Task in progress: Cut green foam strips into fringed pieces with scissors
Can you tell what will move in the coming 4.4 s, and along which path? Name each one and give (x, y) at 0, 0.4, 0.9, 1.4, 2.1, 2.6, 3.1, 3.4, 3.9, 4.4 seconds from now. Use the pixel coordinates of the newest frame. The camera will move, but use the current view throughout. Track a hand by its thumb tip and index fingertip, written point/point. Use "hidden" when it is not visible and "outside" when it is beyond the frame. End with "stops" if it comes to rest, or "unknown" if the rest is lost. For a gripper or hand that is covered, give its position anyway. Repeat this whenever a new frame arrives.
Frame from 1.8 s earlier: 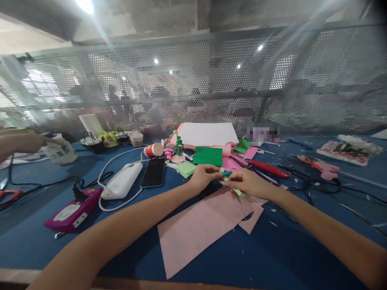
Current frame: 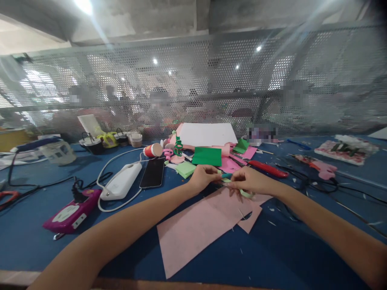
light green strip: (244, 193) (243, 192) (237, 188) (236, 201) stops
teal-handled craft tool: (226, 176) (224, 172) (224, 172) (228, 185) stops
left hand: (227, 176)/(220, 177) (224, 172)/(219, 173) (224, 172)/(220, 167) (231, 186)/(224, 174) (230, 190)/(225, 172) (230, 190)/(225, 174) (230, 191)/(226, 175) (231, 189)/(226, 174) stops
right hand: (226, 185)/(232, 194) (225, 184)/(228, 193) (226, 178)/(228, 188) (224, 177)/(229, 184) (224, 180)/(230, 186) (224, 181)/(230, 187) (225, 180)/(230, 186) (225, 178)/(230, 184) stops

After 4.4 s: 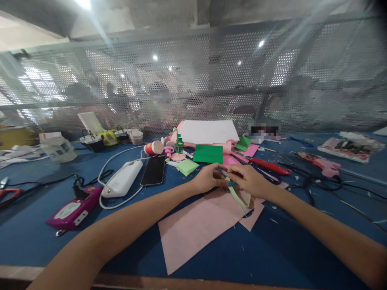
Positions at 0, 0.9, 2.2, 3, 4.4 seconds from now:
light green strip: (239, 200) (228, 175) (230, 179) (250, 191) (238, 198)
teal-handled craft tool: (232, 184) (223, 167) (227, 170) (227, 178) (233, 183)
left hand: (232, 185)/(228, 173) (225, 168)/(220, 168) (228, 170)/(220, 174) (228, 173)/(218, 162) (233, 182)/(226, 167)
right hand: (227, 175)/(233, 181) (224, 178)/(234, 185) (228, 183)/(238, 189) (229, 188)/(240, 192) (228, 172)/(231, 178)

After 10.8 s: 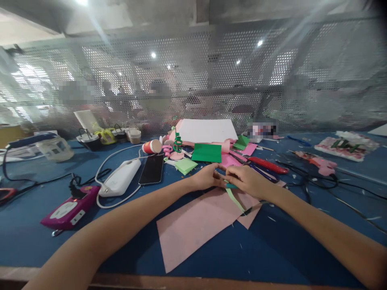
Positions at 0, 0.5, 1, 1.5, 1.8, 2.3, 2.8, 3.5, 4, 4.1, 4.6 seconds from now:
light green strip: (237, 202) (238, 202) (228, 175) (261, 193) stops
teal-handled craft tool: (230, 186) (230, 185) (223, 168) (221, 166) stops
left hand: (231, 188)/(227, 173) (232, 187)/(226, 182) (224, 169)/(218, 169) (223, 168)/(218, 168) (223, 167)/(218, 167) (221, 166)/(216, 169) stops

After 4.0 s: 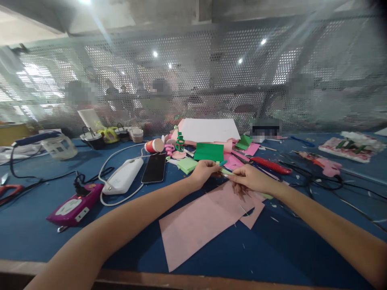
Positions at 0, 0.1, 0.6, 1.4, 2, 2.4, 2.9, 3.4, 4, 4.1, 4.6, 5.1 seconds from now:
light green strip: (263, 193) (263, 194) (264, 192) (261, 190) (252, 188) (248, 199) (248, 202) (247, 202) (247, 202) (247, 202) (257, 193) (254, 187)
teal-handled craft tool: (222, 164) (221, 162) (223, 163) (227, 171) (226, 170) (240, 186) (239, 187) (239, 185) (238, 184) (239, 185) (228, 169) (218, 160)
left hand: (226, 165)/(219, 170) (224, 164)/(219, 169) (225, 164)/(219, 169) (228, 172)/(222, 171) (228, 171)/(222, 167) (242, 186)/(233, 170) (240, 189)/(234, 178) (242, 187)/(234, 189) (240, 187)/(236, 190) (240, 187)/(235, 190) (229, 170)/(221, 172) (223, 161)/(220, 167)
right hand: (224, 176)/(234, 188) (224, 175)/(234, 188) (226, 176)/(236, 187) (228, 179)/(238, 191) (230, 166)/(233, 181) (231, 173)/(239, 180) (230, 175)/(240, 182) (230, 174)/(239, 182) (229, 173)/(240, 180) (229, 172)/(239, 180) (226, 182)/(232, 184) (227, 176)/(236, 186)

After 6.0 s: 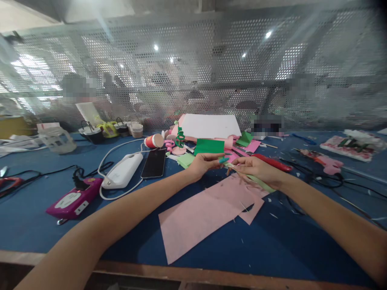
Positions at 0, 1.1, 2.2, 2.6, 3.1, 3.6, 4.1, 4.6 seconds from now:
light green strip: (255, 180) (254, 171) (243, 194) (240, 194) (243, 189) (249, 179) (237, 198) (232, 190)
teal-handled craft tool: (223, 160) (224, 159) (238, 169) (239, 169) (236, 163) (229, 157) (235, 171) (231, 164)
left hand: (224, 162)/(225, 155) (221, 160)/(222, 152) (236, 169)/(235, 152) (239, 169)/(238, 153) (237, 165)/(238, 153) (231, 160)/(235, 148) (233, 170)/(232, 155) (231, 164)/(227, 171)
right hand: (231, 167)/(229, 169) (241, 154)/(238, 165) (233, 175)/(240, 176) (232, 177)/(236, 176) (233, 171)/(237, 176) (232, 167)/(237, 172) (229, 172)/(240, 175) (226, 174)/(235, 178)

